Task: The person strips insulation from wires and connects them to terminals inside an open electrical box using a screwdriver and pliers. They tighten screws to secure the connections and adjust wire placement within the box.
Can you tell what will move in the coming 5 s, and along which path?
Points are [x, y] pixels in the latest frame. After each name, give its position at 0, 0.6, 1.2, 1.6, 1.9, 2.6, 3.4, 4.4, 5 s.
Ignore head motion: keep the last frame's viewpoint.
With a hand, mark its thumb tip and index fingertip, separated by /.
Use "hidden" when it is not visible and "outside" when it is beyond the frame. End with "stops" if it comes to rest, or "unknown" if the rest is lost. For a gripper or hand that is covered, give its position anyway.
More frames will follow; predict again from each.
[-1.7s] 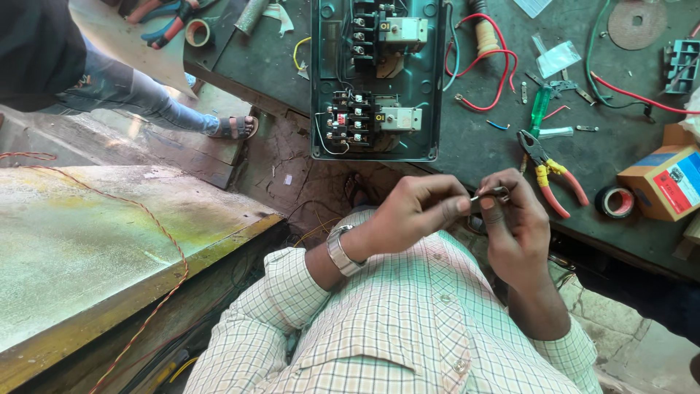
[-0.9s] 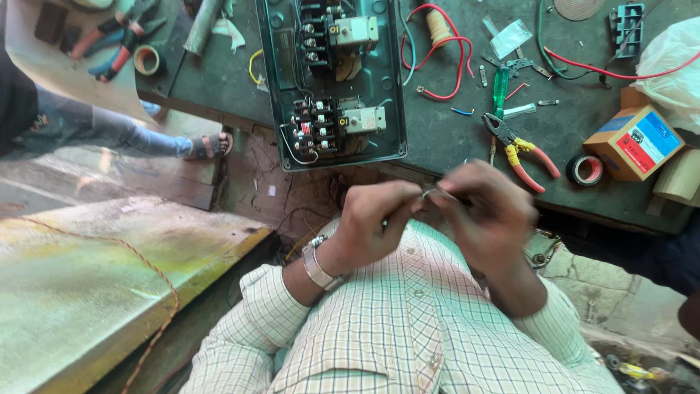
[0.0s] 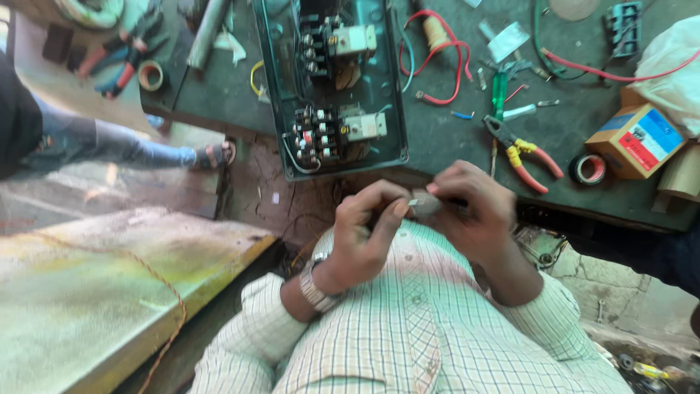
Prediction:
short thin white wire: [412, 202] [417, 209] [402, 181] [456, 177] [456, 152] [445, 153] stops
curved grey metal blade: [428, 202] [487, 156] [532, 120] stops
thick red wire: [459, 57] [459, 57] [459, 57] [459, 57] [459, 57] [512, 62] outside [398, 147] [377, 184]
thin red wire: [435, 51] [435, 51] [435, 51] [435, 51] [435, 51] [451, 73] [438, 26] [422, 110] [422, 110]
blue-grey wire: [411, 55] [411, 55] [411, 55] [411, 55] [431, 64] [421, 68] [454, 144] stops
left hand: [404, 205]/[408, 208] [405, 209]/[411, 221] [393, 189]/[398, 194] [452, 164]/[450, 154] [423, 69]/[430, 51] [456, 122]/[455, 115] [442, 39]/[452, 39] [345, 173]/[339, 165] [423, 245]/[435, 231]
right hand: [432, 208]/[446, 194] [440, 189]/[453, 184] [491, 180]/[493, 167] [462, 194]/[463, 187] [465, 166]/[470, 154] [504, 96]/[507, 75] [473, 110]/[489, 57] [456, 96]/[488, 46] [430, 245]/[438, 225]

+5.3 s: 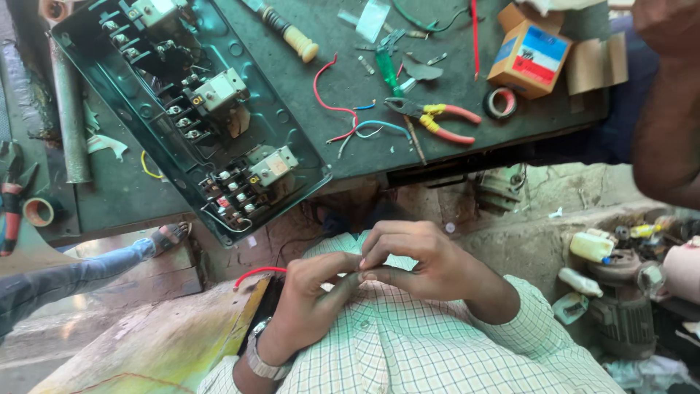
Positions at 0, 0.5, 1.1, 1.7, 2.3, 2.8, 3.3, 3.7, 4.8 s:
thick red wire: [279, 270] [391, 275] [395, 287] [362, 326] [320, 322] [321, 313] [334, 315] [339, 327] [351, 355]
pliers with red and yellow handles: [429, 115] [429, 115] [429, 115] [411, 116] [404, 233] [403, 238] [422, 246] [444, 227] [434, 249]
left hand: [359, 280]/[362, 267] [407, 297]/[413, 294] [406, 300]/[421, 295] [349, 283]/[347, 271] [335, 298]/[324, 293] [340, 314]/[329, 308] [355, 317]/[347, 310] [361, 331]/[356, 324] [364, 307]/[364, 296]
right hand: [372, 283]/[369, 266] [428, 306]/[421, 295] [421, 302]/[420, 294] [420, 126]/[416, 98] [408, 226]/[377, 206] [417, 212]/[379, 226] [435, 217]/[405, 218] [463, 212]/[414, 199] [440, 214]/[409, 217]

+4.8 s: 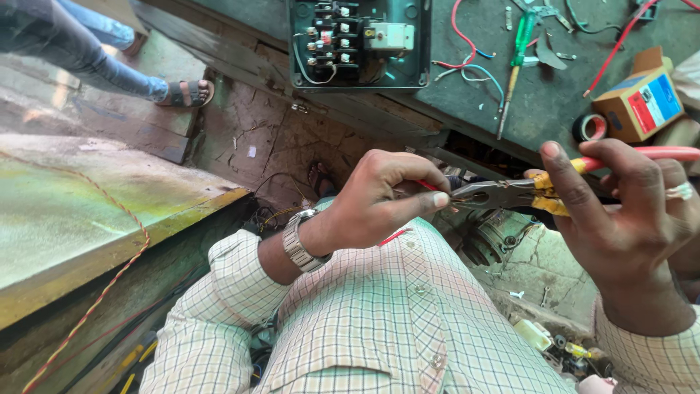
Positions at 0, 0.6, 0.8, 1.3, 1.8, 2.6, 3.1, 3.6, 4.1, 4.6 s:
thick red wire: [394, 235] [376, 240] [381, 247] [398, 243] [426, 236] [433, 236] [446, 209] [435, 263] [432, 267] [397, 151]
pliers with red and yellow handles: [542, 192] [570, 179] [554, 179] [559, 180] [550, 176] [544, 180] [543, 204] [561, 187] [559, 184] [537, 233]
left hand: [441, 201]/[444, 193] [422, 193]/[427, 184] [425, 188]/[434, 184] [430, 178]/[432, 175] [440, 166]/[437, 173] [441, 170]/[444, 175] [453, 187]/[452, 184] [452, 183]/[455, 197] [448, 180]/[448, 202] [446, 183]/[446, 181]
right hand: [557, 173]/[549, 148] [581, 177]/[566, 138] [574, 158]/[557, 130] [559, 180]/[553, 132] [554, 160]/[568, 126] [540, 156]/[559, 132] [523, 215]/[524, 170] [576, 178]/[566, 144] [580, 162]/[562, 138] [522, 243]/[517, 207]

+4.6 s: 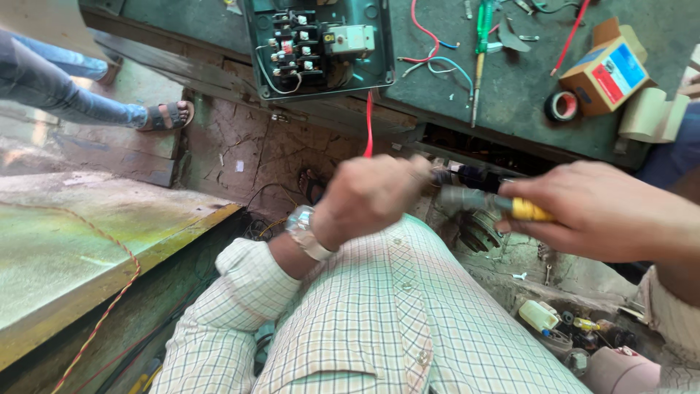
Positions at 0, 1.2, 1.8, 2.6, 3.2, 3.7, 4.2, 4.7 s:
thick red wire: [369, 142] [372, 149] [394, 219] [373, 214] [389, 212] [396, 137] [403, 226] [409, 225]
pliers with red and yellow handles: [517, 207] [538, 192] [506, 147] [480, 139] [493, 153] [501, 190] [531, 162] [525, 169]
left hand: [420, 169]/[421, 166] [436, 183]/[440, 171] [398, 156]/[403, 169] [385, 154]/[390, 169] [402, 162]/[401, 166] [427, 175]/[432, 168] [432, 164]/[431, 175] [434, 164]/[433, 174]
right hand: [507, 219]/[498, 183] [521, 211]/[516, 176] [496, 165]/[485, 147] [513, 116]/[482, 99] [519, 136]/[501, 115] [523, 212]/[497, 175] [568, 141]/[540, 112] [559, 156]/[543, 127]

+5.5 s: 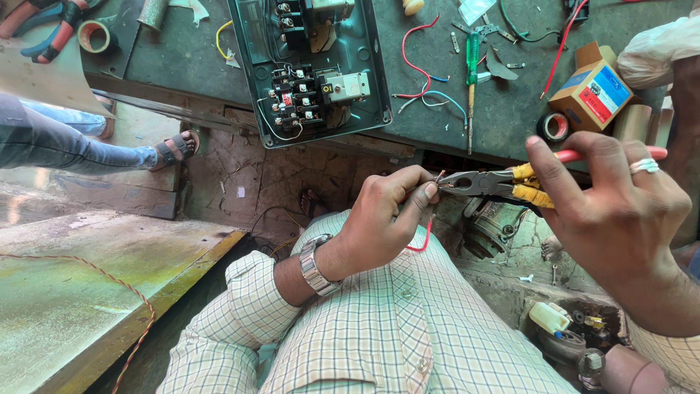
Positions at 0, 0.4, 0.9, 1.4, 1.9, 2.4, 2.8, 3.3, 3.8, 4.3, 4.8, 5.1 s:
thick red wire: [413, 247] [344, 143] [408, 250] [401, 255] [422, 222] [364, 172] [404, 231] [395, 152] [399, 152] [413, 162] [423, 259] [408, 204]
pliers with red and yellow handles: [521, 184] [543, 235] [530, 173] [510, 173] [518, 186] [515, 233] [505, 197] [441, 205] [439, 208] [435, 209] [456, 216] [444, 220]
left hand: [432, 190]/[434, 196] [406, 183]/[407, 173] [423, 185]/[430, 191] [419, 190]/[424, 199] [427, 198]/[428, 200] [417, 210]/[424, 203] [407, 195]/[412, 188] [415, 188]/[416, 187] [418, 187]/[416, 186] [414, 187]/[415, 185] [424, 208]/[422, 209] [427, 200]/[424, 195]
right hand: [559, 185]/[536, 145] [536, 233]/[524, 217] [558, 172]/[537, 127] [552, 162]/[518, 132] [547, 202]/[533, 163] [528, 253]/[530, 256] [500, 214]/[487, 200] [433, 217]/[416, 196] [426, 215]/[422, 200] [416, 210]/[423, 202] [443, 197]/[458, 194] [429, 226]/[429, 201]

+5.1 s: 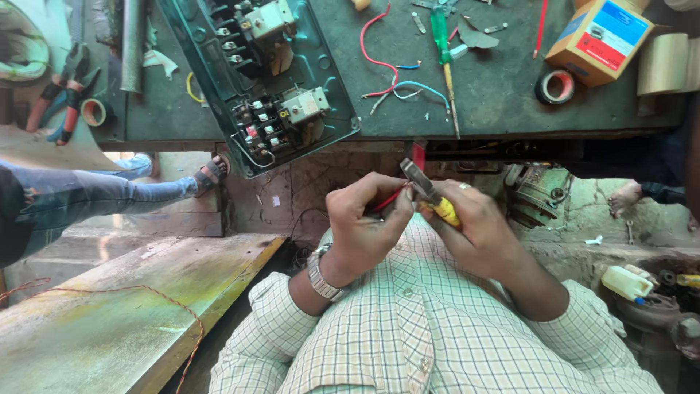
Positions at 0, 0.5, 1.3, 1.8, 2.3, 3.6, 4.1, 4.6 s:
thick red wire: [389, 199] [337, 161] [376, 159] [350, 151] [446, 305] [415, 156] [411, 233] [419, 242]
pliers with red and yellow handles: [440, 205] [441, 211] [449, 198] [443, 206] [476, 197] [442, 198] [503, 195] [520, 162]
left hand: [408, 191]/[404, 186] [416, 199]/[410, 182] [416, 191]/[412, 186] [413, 188]/[410, 182] [421, 222]/[419, 223] [408, 200]/[402, 193] [397, 202]/[397, 201] [411, 215]/[410, 214]
right hand: [425, 213]/[420, 188] [427, 226]/[419, 199] [430, 205]/[420, 166] [427, 216]/[421, 180] [454, 168]/[485, 168] [430, 192]/[429, 179] [482, 197]/[468, 161] [527, 144]/[481, 125]

